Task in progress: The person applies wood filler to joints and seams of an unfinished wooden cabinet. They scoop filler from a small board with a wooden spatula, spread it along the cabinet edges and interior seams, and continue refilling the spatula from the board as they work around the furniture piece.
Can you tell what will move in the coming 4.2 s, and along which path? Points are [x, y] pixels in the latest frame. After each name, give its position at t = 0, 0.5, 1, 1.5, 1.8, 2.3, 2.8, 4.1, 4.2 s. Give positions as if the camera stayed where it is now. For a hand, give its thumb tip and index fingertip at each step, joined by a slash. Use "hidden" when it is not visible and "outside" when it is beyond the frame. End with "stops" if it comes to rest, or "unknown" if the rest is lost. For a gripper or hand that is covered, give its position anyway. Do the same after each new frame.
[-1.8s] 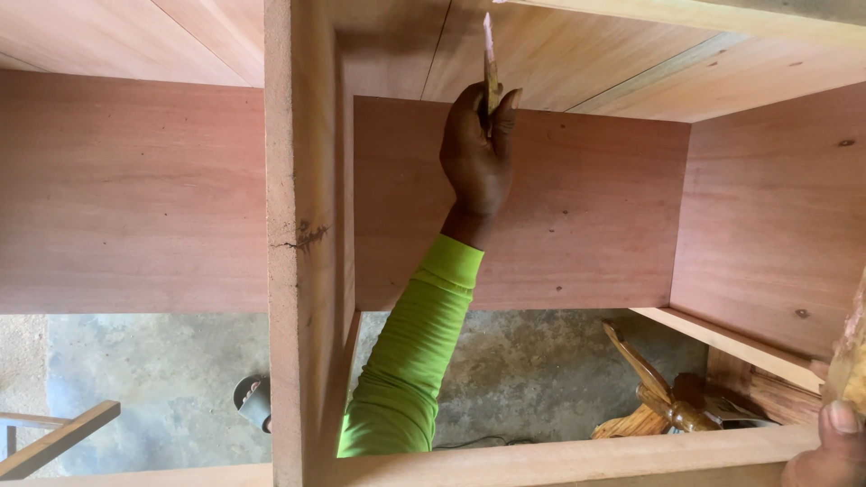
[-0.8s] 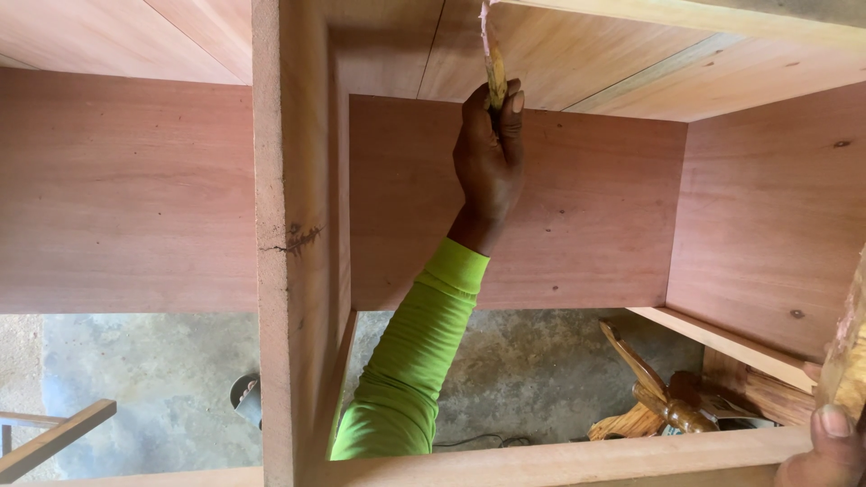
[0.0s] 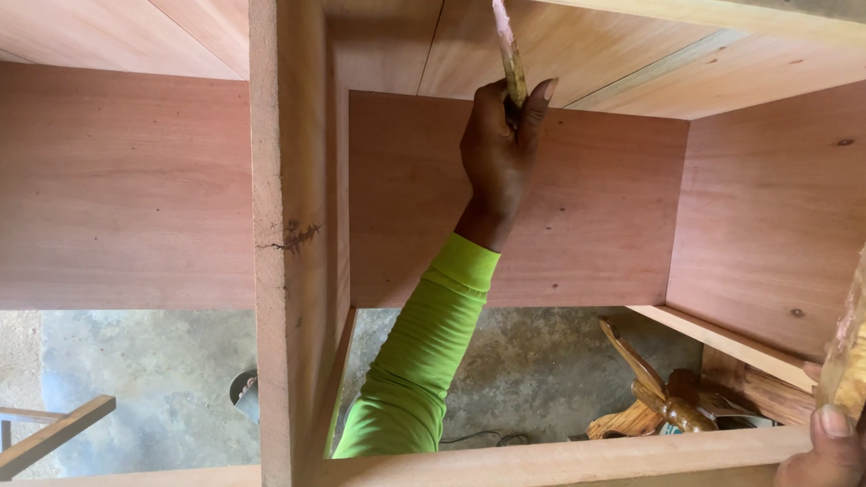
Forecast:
wooden spatula: [513, 70] [510, 68] [502, 80] [504, 78] [508, 86] [509, 82] [525, 90] [520, 72] [519, 72]
left hand: [551, 91]/[523, 89] [542, 93]/[514, 96] [532, 116]/[506, 109] [530, 110]/[499, 112] [529, 121]/[507, 121] [525, 119]/[513, 112] [506, 119]/[537, 109] [535, 97]/[528, 66] [534, 99]/[530, 68]
right hand: [822, 404]/[827, 365] [829, 408]/[820, 374] [821, 407]/[830, 362] [824, 405]/[830, 360] [823, 407]/[830, 359] [817, 399]/[835, 359] [817, 406]/[830, 363] [815, 393]/[805, 372] [815, 399]/[814, 373]

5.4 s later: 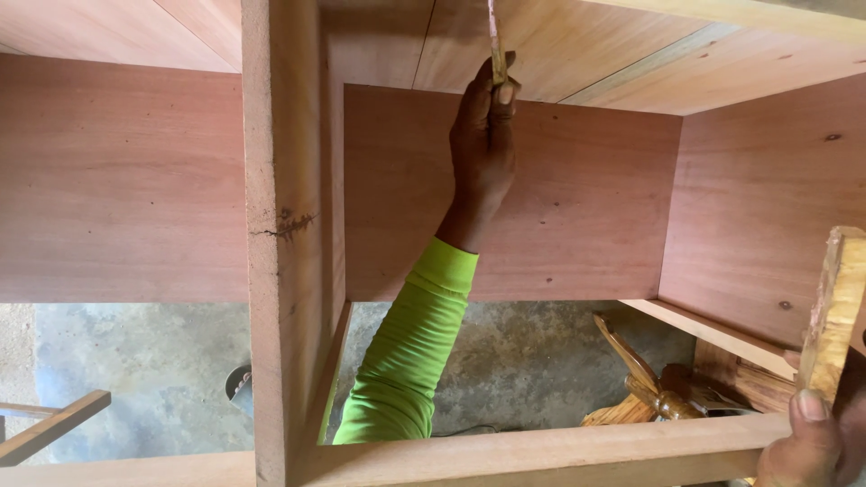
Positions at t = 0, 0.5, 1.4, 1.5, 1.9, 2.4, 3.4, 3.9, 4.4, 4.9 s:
wooden spatula: [498, 62] [487, 83] [484, 59] [480, 55] [463, 55] [469, 59] [493, 84] [471, 56] [480, 13] [479, 1]
small wooden filler board: [832, 314] [833, 305] [830, 310] [832, 311] [829, 308] [829, 309] [829, 310] [824, 309] [819, 310] [814, 312]
left hand: [510, 89]/[512, 57] [494, 110]/[488, 77] [501, 83]/[487, 54] [494, 75]/[479, 51] [468, 82]/[450, 62] [472, 74]/[453, 52] [505, 112]/[487, 88] [484, 73]/[475, 38] [491, 34]/outside [479, 28]/outside
right hand: [799, 393]/[804, 359] [809, 393]/[815, 354] [790, 396]/[821, 352] [790, 398]/[812, 358] [795, 392]/[809, 364] [790, 395]/[819, 356] [797, 394]/[818, 353] [789, 391]/[813, 352] [785, 393]/[855, 340] [786, 389]/[853, 341]

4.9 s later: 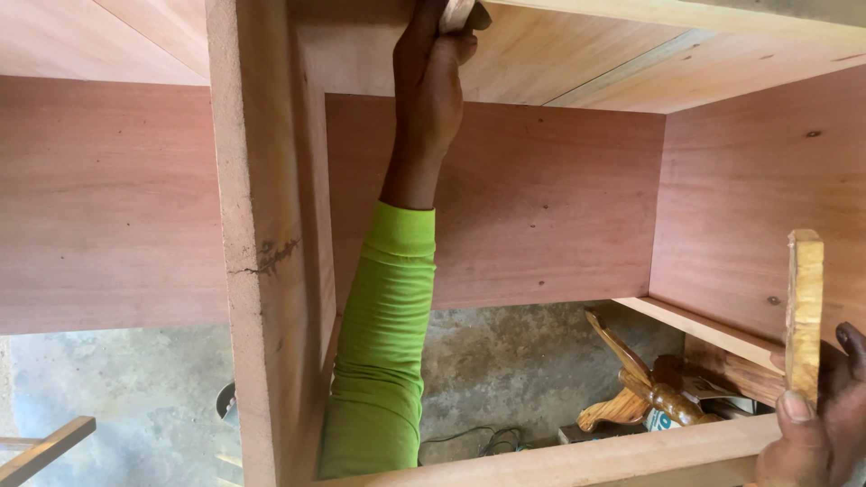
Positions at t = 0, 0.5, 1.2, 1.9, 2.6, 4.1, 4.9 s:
wooden spatula: [457, 14] [479, 7] [447, 0] outside [548, 202] hidden hidden
small wooden filler board: [804, 317] [808, 317] [798, 316] [795, 313] [786, 304] hidden hidden
left hand: [458, 41]/outside [461, 34]/[480, 2] [436, 25]/outside [466, 22]/[490, 12] [527, 223]/[531, 215] unknown
right hand: [780, 396]/[842, 344] [780, 396]/[848, 340] [781, 388]/[844, 338] [780, 387]/[847, 330] [775, 368]/[851, 322] unknown

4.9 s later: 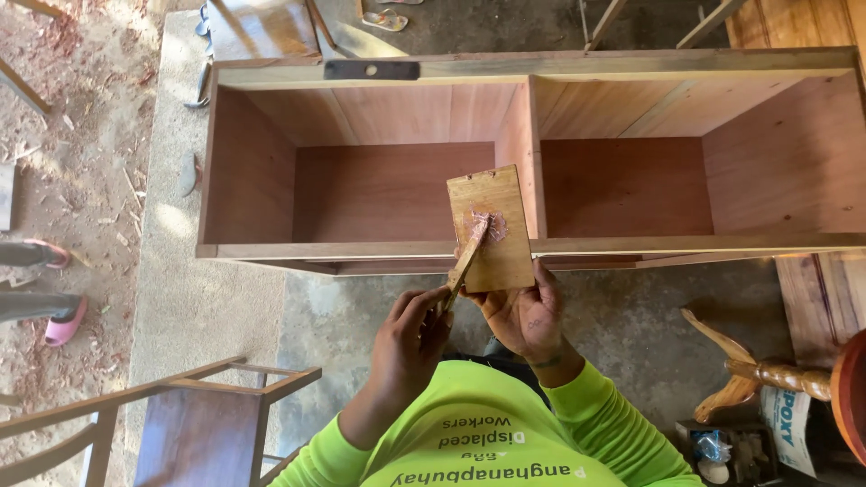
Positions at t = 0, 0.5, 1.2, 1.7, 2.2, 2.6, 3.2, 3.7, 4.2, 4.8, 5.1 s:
wooden spatula: [463, 265] [595, 273] [555, 296] [551, 308] [625, 287] [631, 291] [616, 274] [574, 286] [566, 275] [540, 271] [516, 257]
small wooden filler board: [490, 230] [617, 250] [593, 287] [606, 290] [666, 271] [659, 258] [659, 255] [625, 255] [602, 251] [588, 243] [553, 219]
left hand: [448, 316]/[447, 289] [569, 326]/[577, 299] [492, 319]/[528, 296] [503, 335]/[523, 312] [584, 326]/[608, 296] [597, 325]/[612, 295] [564, 307]/[595, 273] [536, 308]/[553, 288] [522, 311]/[546, 278] [496, 303]/[519, 264] [473, 299]/[496, 256]
right hand: [544, 258]/[493, 236] [652, 291]/[603, 254] [610, 341]/[581, 293] [626, 348]/[591, 296] [695, 327]/[652, 289] [695, 316]/[660, 284] [683, 320]/[648, 274] [648, 322]/[621, 276] [624, 319]/[597, 275] [613, 307]/[588, 264] [588, 272]/[550, 226]

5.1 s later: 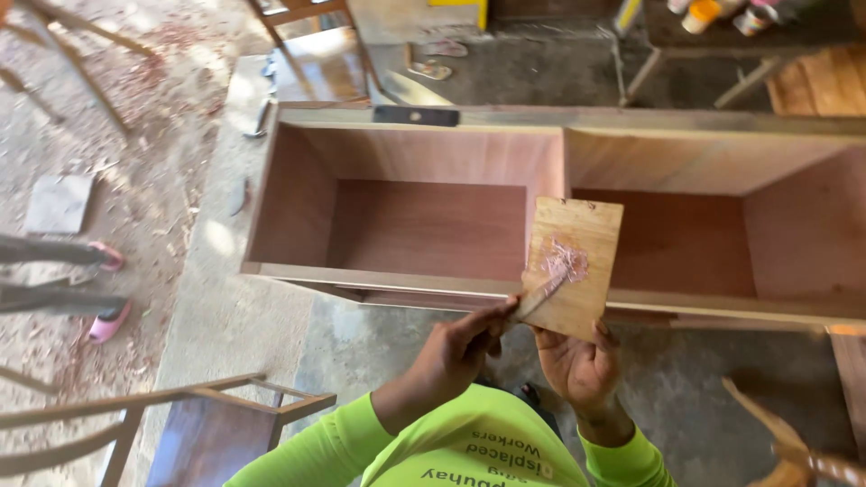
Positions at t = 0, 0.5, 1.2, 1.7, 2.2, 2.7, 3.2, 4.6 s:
wooden spatula: [532, 302] [500, 287] [506, 274] [526, 311] [560, 300] [792, 402] outside hidden
small wooden filler board: [571, 268] [539, 238] [546, 242] [576, 254] [605, 270] [753, 363] outside outside
left hand: [487, 339]/[512, 299] [484, 323]/[490, 287] [466, 312]/[479, 284] [484, 326]/[505, 315] [511, 338]/[519, 315] [686, 400]/[717, 385] outside [517, 285]/[500, 295]
right hand: [603, 323]/[568, 274] [582, 284]/[539, 237] [584, 308]/[553, 259] [602, 322]/[559, 272] [626, 340]/[590, 289] [737, 422]/[725, 368] outside outside

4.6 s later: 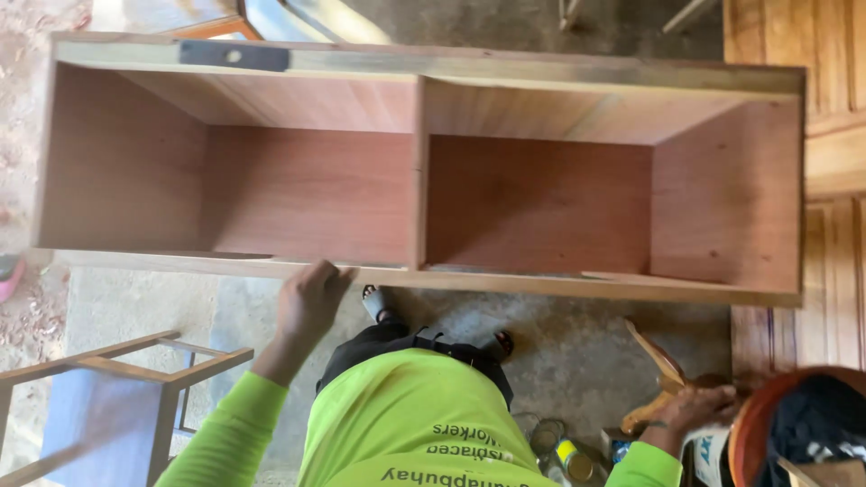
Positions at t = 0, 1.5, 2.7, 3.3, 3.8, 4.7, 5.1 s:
dark flat metal scraper blade: [234, 55] [271, 118] [489, 173] [501, 126] [504, 124] [525, 128] [513, 125]
left hand: [353, 273]/[334, 284] [278, 115]/[268, 108] [482, 156]/[496, 147] [508, 135]/[497, 122] [513, 128]/[497, 118] [531, 135]/[516, 125] [521, 129]/[506, 120]
right hand: [734, 386]/[727, 388] [578, 249]/[582, 251] [570, 241]/[572, 247] [672, 255]/[681, 253] [668, 256]/[672, 261] stops

